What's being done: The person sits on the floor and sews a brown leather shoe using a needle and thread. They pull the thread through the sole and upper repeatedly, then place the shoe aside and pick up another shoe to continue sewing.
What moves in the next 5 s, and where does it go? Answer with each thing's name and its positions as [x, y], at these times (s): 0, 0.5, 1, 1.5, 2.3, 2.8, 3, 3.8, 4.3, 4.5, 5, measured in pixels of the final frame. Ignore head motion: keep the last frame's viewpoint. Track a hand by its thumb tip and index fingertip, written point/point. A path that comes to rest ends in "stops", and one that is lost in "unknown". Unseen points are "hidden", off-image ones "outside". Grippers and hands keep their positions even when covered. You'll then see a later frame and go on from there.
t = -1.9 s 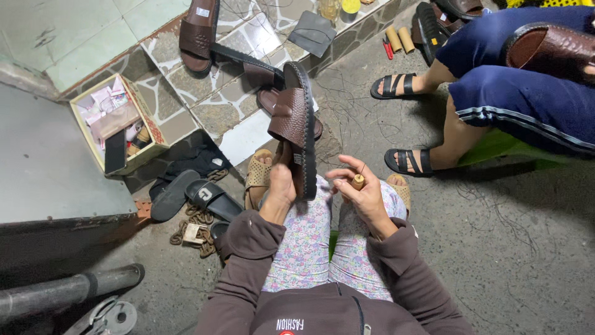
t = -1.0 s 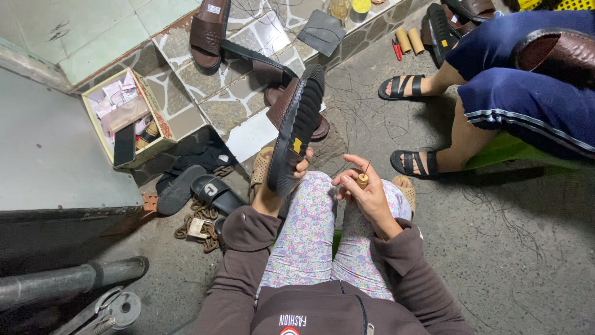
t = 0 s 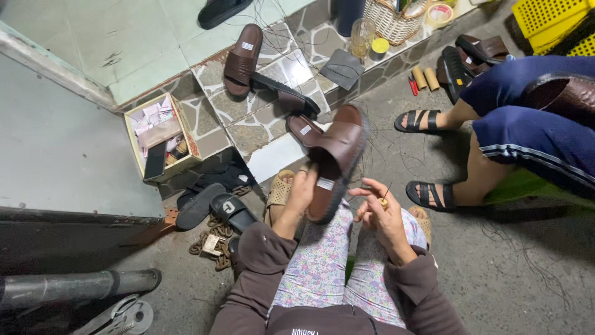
brown leather slide sandal: [336, 162] [364, 176] [338, 168] [312, 120] [309, 52] stops
brown leather slide sandal: [306, 131] [306, 131] [306, 131] [306, 131] [306, 131] [306, 131] [331, 66] [327, 146] [356, 115] [378, 97] [472, 162]
wooden-handled sewing awl: [382, 202] [391, 199] [386, 208] [376, 210] [369, 213] [368, 213] [368, 212] [371, 214] [376, 205] [385, 206] [451, 208]
left hand: [321, 168]/[320, 176] [346, 202]/[347, 173] [316, 182]/[317, 165] [297, 123]/[294, 111] [280, 110]/[278, 106] [311, 157]/[312, 151] [313, 153]/[313, 144] [325, 194]/[319, 194] [341, 159]/[338, 157] [359, 154]/[353, 146] [365, 177]/[359, 177]
right hand: [368, 196]/[364, 179] [372, 196]/[379, 182] [367, 203]/[373, 182] [358, 208]/[358, 189] [350, 213]/[346, 198] [351, 213]/[345, 200] [350, 212]/[344, 199] [352, 216]/[347, 202] [357, 205]/[354, 191] [365, 203]/[364, 187] [427, 193]/[434, 180]

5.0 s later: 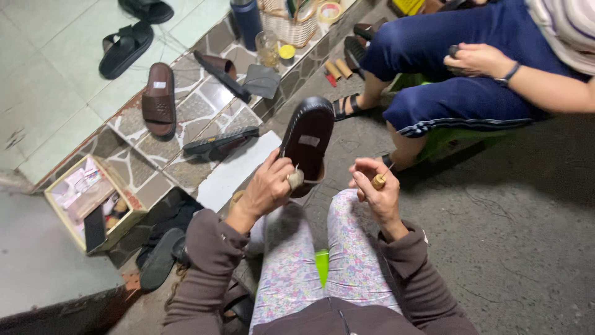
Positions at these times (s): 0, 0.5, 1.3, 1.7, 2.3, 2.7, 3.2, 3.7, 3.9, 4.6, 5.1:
brown leather slide sandal: [306, 147] [346, 221] [326, 255] [330, 265] [323, 251] [324, 249] [325, 249] [330, 247] stops
wooden-handled sewing awl: [378, 181] [383, 211] [344, 232] [341, 231] [359, 239] [352, 266] [353, 264] [360, 262] stops
left hand: [298, 177]/[294, 179] [316, 242]/[309, 244] [324, 282]/[326, 259] [325, 286]/[327, 269] [313, 234]/[308, 220] [330, 219]/[328, 197] [337, 216]/[335, 196] [345, 216]/[338, 193] stops
right hand: [355, 174]/[358, 161] [355, 210]/[368, 185] [325, 230]/[330, 207] [322, 233]/[329, 212] [357, 242]/[351, 220] [348, 272]/[336, 255] [353, 270]/[337, 254] [366, 272]/[343, 252] stops

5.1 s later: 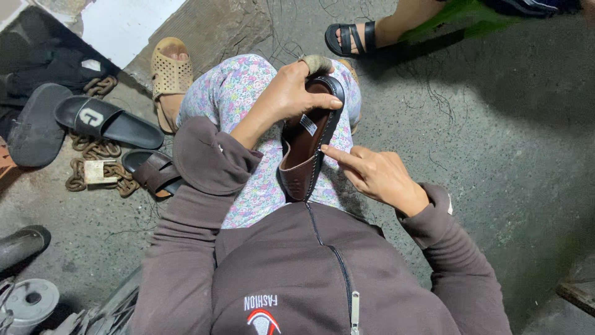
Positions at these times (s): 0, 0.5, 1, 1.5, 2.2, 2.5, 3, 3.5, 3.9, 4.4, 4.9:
length of black thread: hidden hidden hidden hidden hidden hidden hidden hidden [274, 54] [274, 54] [233, 43]
left hand: [338, 103]/[331, 69] [342, 104]/[333, 72] [343, 104]/[336, 72] [341, 104]/[337, 70] [340, 103]/[335, 72] [323, 107]/[322, 79] [224, 65]/[223, 57] [220, 65]/[222, 58] [238, 50]/[242, 49] [232, 47]/[238, 51] [240, 49]/[246, 53]
right hand: [347, 168]/[326, 147] [351, 167]/[325, 149] [354, 160]/[323, 147] [343, 152]/[320, 148] [337, 158]/[316, 149] [336, 165]/[314, 151] [356, 167]/[317, 151] [350, 136]/[339, 119] [311, 60]/[310, 61] [241, 51]/[251, 56] [238, 55]/[243, 58]

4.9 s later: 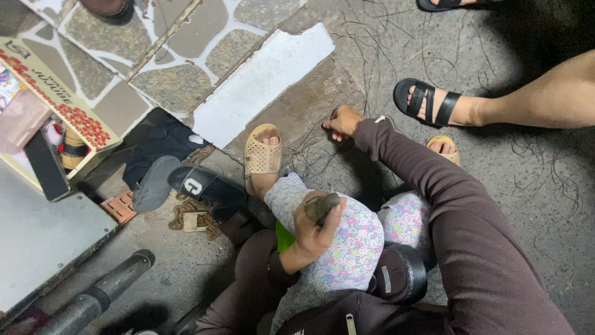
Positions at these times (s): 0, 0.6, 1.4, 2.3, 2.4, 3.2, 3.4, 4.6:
wooden-handled sewing awl: [437, 329] [437, 329] [437, 329] [437, 329] [437, 329] [417, 320] [417, 319] outside
length of black thread: [323, 128] [327, 144] hidden outside outside outside outside outside
left hand: [338, 204]/[343, 203] [329, 176]/[324, 174] outside/[248, 317] outside outside [370, 299]/[353, 293] [371, 318]/[364, 306] [366, 300]/[374, 278]
right hand: [324, 126]/[329, 126] [330, 122]/[328, 114] outside outside outside outside/[399, 318] [422, 334]/[398, 317] outside

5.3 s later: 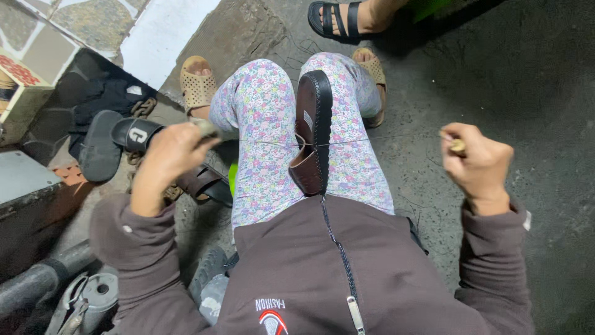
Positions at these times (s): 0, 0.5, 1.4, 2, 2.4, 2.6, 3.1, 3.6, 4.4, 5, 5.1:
wooden-handled sewing awl: [456, 147] [494, 120] [391, 125] [354, 147] [357, 149] [356, 152] [345, 157] [361, 166] [364, 152] [370, 135] [366, 126]
length of black thread: [342, 142] [342, 139] [338, 140] [284, 132] [326, 144] [321, 144] [323, 146] [324, 145] [329, 144] [328, 122] [327, 117]
left hand: [216, 142]/[213, 138] [179, 126]/[175, 119] [248, 109]/[248, 103] [213, 73]/[216, 67] [307, 149]/[324, 135] [300, 145]/[311, 141] [255, 127]/[260, 123] [287, 136]/[289, 130] [283, 124]/[286, 127] [319, 123]/[320, 121] [321, 123]/[323, 120]
right hand: [451, 135]/[445, 132] [490, 107]/[491, 106] [353, 105]/[348, 96] [326, 156]/[329, 157] [325, 148]/[324, 146] [325, 148]/[324, 147] [343, 161]/[340, 151] [350, 152]/[351, 137] [343, 151]/[343, 150] [339, 127]/[341, 126] [335, 123]/[337, 123]

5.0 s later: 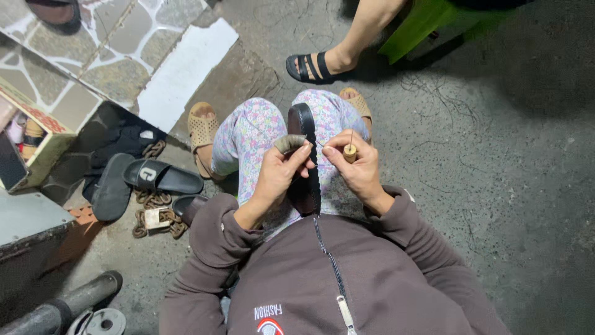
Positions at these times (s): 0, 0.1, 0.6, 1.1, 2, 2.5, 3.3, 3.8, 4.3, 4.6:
wooden-handled sewing awl: [350, 151] [346, 144] [343, 145] [355, 139] hidden hidden [351, 146] [336, 167] [338, 166] [342, 164]
length of black thread: [317, 147] [316, 143] [315, 140] [318, 142] [394, 115] [409, 154] [268, 171] [284, 165] stops
left hand: [308, 148]/[310, 146] [310, 147]/[312, 145] [315, 146]/[317, 144] [317, 155]/[318, 149] [375, 144]/[384, 138] [295, 214]/[303, 206] [77, 147]/[41, 150] [318, 139]/[317, 97] [321, 136]/[320, 96] [325, 136]/[320, 96]
right hand: [324, 147]/[326, 147] [321, 145]/[322, 145] [319, 143]/[319, 141] [326, 136]/[327, 137] outside/[489, 47] unknown

